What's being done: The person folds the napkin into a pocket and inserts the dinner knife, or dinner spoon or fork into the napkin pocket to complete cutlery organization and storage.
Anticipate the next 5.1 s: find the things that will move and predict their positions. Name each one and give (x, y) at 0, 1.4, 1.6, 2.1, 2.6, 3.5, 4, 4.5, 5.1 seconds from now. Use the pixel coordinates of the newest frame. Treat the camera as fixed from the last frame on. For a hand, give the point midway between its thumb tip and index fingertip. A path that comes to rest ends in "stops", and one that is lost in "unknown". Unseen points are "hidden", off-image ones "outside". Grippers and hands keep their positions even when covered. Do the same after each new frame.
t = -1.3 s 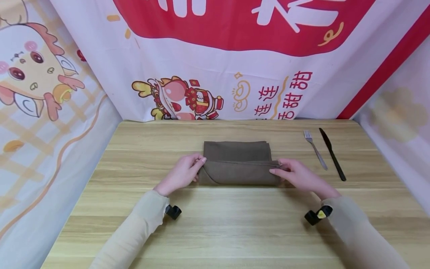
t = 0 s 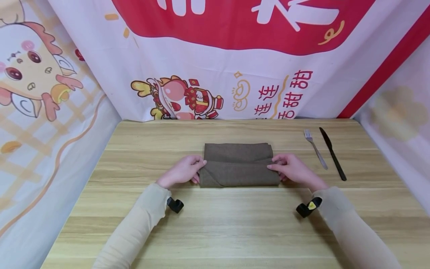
left hand: (201, 166) (208, 142) (208, 145) (209, 147) (209, 141) (208, 168) (209, 176) (211, 172) (212, 166)
right hand: (265, 164) (262, 144) (260, 146) (259, 149) (261, 145) (263, 167) (266, 177) (269, 172) (244, 164)

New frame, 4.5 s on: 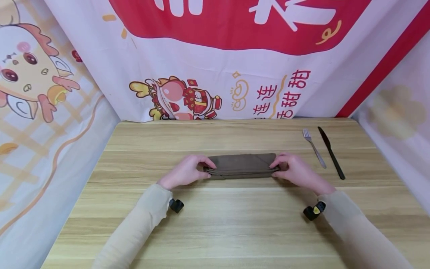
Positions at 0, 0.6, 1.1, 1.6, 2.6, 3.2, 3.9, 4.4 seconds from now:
left hand: (210, 172) (211, 166) (212, 165) (205, 162) (211, 170) (210, 172) (209, 175) (210, 169)
right hand: (268, 172) (242, 164) (220, 168) (223, 162) (224, 160) (218, 166) (217, 170) (221, 164)

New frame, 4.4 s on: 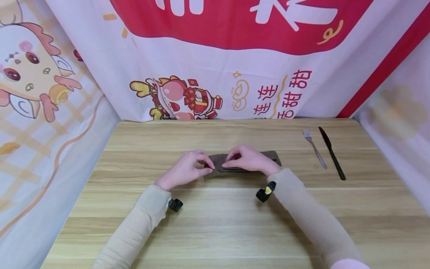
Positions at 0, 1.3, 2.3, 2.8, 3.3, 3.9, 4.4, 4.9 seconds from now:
left hand: (210, 169) (219, 174) (207, 175) (209, 177) (209, 173) (209, 169) (208, 160) (207, 157)
right hand: (222, 164) (266, 170) (270, 171) (270, 175) (270, 174) (271, 166) (274, 158) (275, 154)

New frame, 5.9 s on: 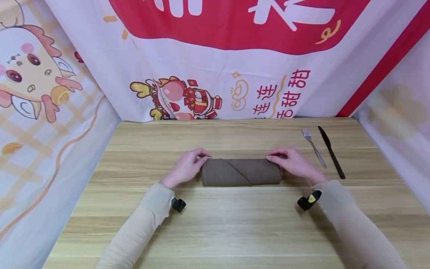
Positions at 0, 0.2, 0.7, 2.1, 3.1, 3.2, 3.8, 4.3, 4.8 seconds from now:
brown cloth napkin: (241, 172) (241, 172) (241, 170) (240, 166) (243, 165) (244, 165) (241, 163) stops
left hand: (207, 157) (209, 162) (209, 162) (223, 196) (235, 201) (235, 202) (244, 206) (248, 207) (247, 207)
right hand: (264, 156) (263, 159) (261, 157) (270, 152) (259, 150) (257, 154) (243, 152) (238, 152) (259, 143)

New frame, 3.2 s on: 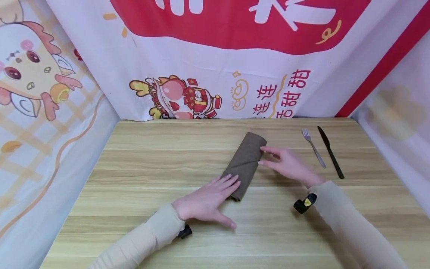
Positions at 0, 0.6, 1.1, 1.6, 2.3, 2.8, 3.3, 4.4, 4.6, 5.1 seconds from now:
silver fork: (313, 146) (313, 146) (313, 146) (313, 146) (313, 146) (313, 146) (314, 147) (303, 144) (295, 141) (264, 146)
left hand: (235, 202) (244, 206) (248, 206) (247, 207) unknown
right hand: (257, 154) (243, 152) (238, 152) (259, 143) (296, 142) (313, 146) (307, 147) (295, 140) (288, 138) (258, 146)

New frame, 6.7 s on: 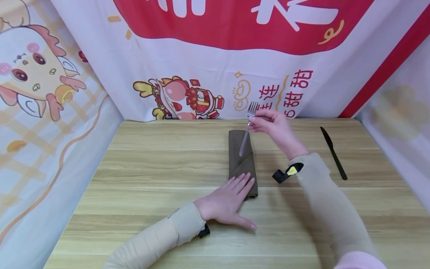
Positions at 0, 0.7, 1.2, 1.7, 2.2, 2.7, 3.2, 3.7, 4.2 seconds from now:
silver fork: (247, 131) (236, 146) (236, 161) stops
right hand: (247, 118) (233, 139) (233, 149) (234, 154) (243, 140) (267, 131) (284, 137) (307, 145) (328, 148)

